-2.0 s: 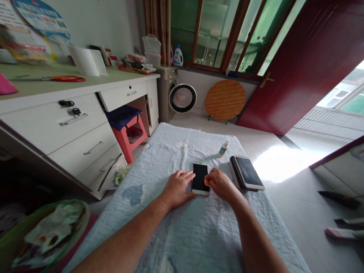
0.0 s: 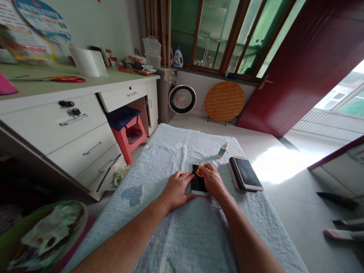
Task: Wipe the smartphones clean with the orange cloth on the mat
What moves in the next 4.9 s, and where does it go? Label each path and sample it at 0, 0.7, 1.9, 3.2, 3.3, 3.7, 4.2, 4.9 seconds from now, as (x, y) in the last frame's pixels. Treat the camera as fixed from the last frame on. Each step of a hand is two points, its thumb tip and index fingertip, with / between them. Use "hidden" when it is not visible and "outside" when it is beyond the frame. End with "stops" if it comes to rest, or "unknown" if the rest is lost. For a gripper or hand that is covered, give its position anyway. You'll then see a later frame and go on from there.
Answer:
orange cloth: (200, 171) (195, 172) (203, 189) (207, 168) (208, 169) (211, 178) (209, 168) hidden
right hand: (204, 174)/(197, 173) (200, 178)/(194, 180) (207, 189)/(201, 193) (209, 171)/(205, 166) (209, 172)/(205, 167) (210, 175)/(207, 174) (210, 169)/(207, 165) unknown

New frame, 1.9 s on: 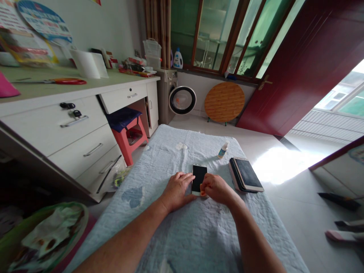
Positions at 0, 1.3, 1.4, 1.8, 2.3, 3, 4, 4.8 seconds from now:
orange cloth: (203, 190) (208, 169) (208, 170) (211, 179) (209, 169) hidden (217, 197) (209, 166)
right hand: (208, 190)/(201, 194) (209, 172)/(206, 167) (210, 173)/(206, 168) (211, 176)/(208, 175) (210, 170)/(208, 166) unknown

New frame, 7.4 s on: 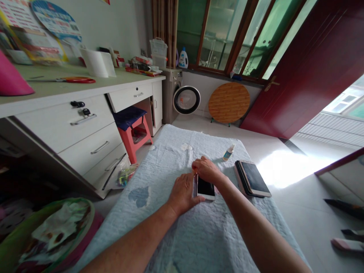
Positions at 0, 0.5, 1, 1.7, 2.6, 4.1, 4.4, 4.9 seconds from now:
orange cloth: (195, 171) hidden hidden (202, 189) (201, 199) (212, 202) (219, 199) (203, 188)
left hand: (204, 199)/(199, 176) (201, 196)/(191, 167) (196, 191)/(193, 166) (195, 197)/(205, 177) (201, 190)/(207, 186) (196, 191)/(205, 186) (201, 198)/(205, 186) (202, 199)/(203, 184)
right hand: (195, 170)/(195, 172) (195, 180)/(191, 178) (195, 187)/(193, 187) (209, 189)/(203, 186) (200, 200)/(199, 195) (213, 199)/(213, 200) (221, 198)/(221, 200) (206, 189)/(204, 192)

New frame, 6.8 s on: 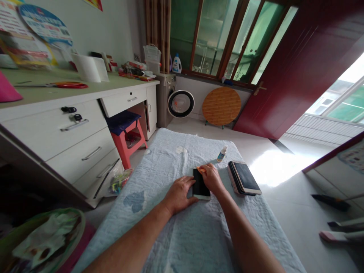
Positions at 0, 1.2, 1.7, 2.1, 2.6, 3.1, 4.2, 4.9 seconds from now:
white smartphone: (201, 184) (201, 184) (201, 184) (201, 181) (198, 178) (193, 178) (194, 181) (200, 186)
orange cloth: (201, 171) (210, 181) (211, 184) (214, 183) (210, 179) (200, 184) (204, 186) (207, 186)
left hand: (199, 201)/(199, 183) (196, 200)/(197, 183) (196, 198)/(198, 184) (199, 199)/(199, 181) (196, 185)/(200, 178) (193, 179)/(195, 175) (191, 182)/(189, 173) (199, 201)/(198, 182)
right hand: (202, 170)/(198, 170) (215, 182)/(209, 181) (213, 183)/(209, 183) (214, 179)/(213, 178) (212, 179)/(211, 177) (202, 182)/(197, 179) (206, 183)/(202, 183) (210, 185)/(206, 184)

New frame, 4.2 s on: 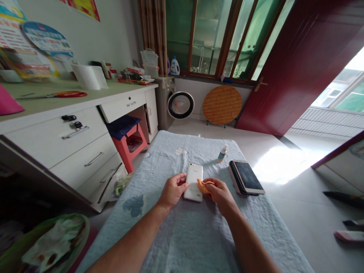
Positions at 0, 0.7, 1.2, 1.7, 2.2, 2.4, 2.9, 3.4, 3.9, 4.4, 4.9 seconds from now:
white smartphone: (194, 183) (200, 187) (200, 189) stops
orange cloth: (204, 187) (207, 188) (207, 188) (209, 183) (205, 184) (203, 192) (205, 180) (198, 179) (204, 176) (201, 176) (205, 174)
left hand: (190, 184)/(188, 175) (199, 204)/(198, 184) (199, 207)/(200, 190) (201, 207)/(200, 196) (203, 209)/(202, 197) (205, 208)/(206, 197) (202, 206)/(202, 201) stops
right hand: (205, 185)/(202, 185) (210, 186)/(206, 186) (212, 186)/(207, 186) (212, 181)/(210, 183) (206, 186)/(201, 186) (205, 194)/(201, 198) (207, 181)/(203, 183) (199, 184)/(193, 181) (206, 179)/(199, 175) (199, 179)/(196, 175) (207, 177)/(201, 173)

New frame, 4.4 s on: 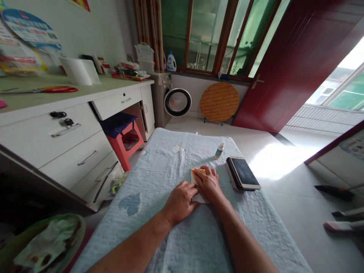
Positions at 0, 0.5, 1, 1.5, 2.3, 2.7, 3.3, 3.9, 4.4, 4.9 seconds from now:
right hand: (197, 176)/(193, 172) (204, 174)/(199, 170) (204, 175)/(199, 170) (201, 177)/(196, 175) (203, 175)/(198, 171) (200, 179)/(197, 181) (203, 172)/(197, 171) (198, 172)/(193, 169) (192, 178)/(188, 177) (193, 175)/(188, 173)

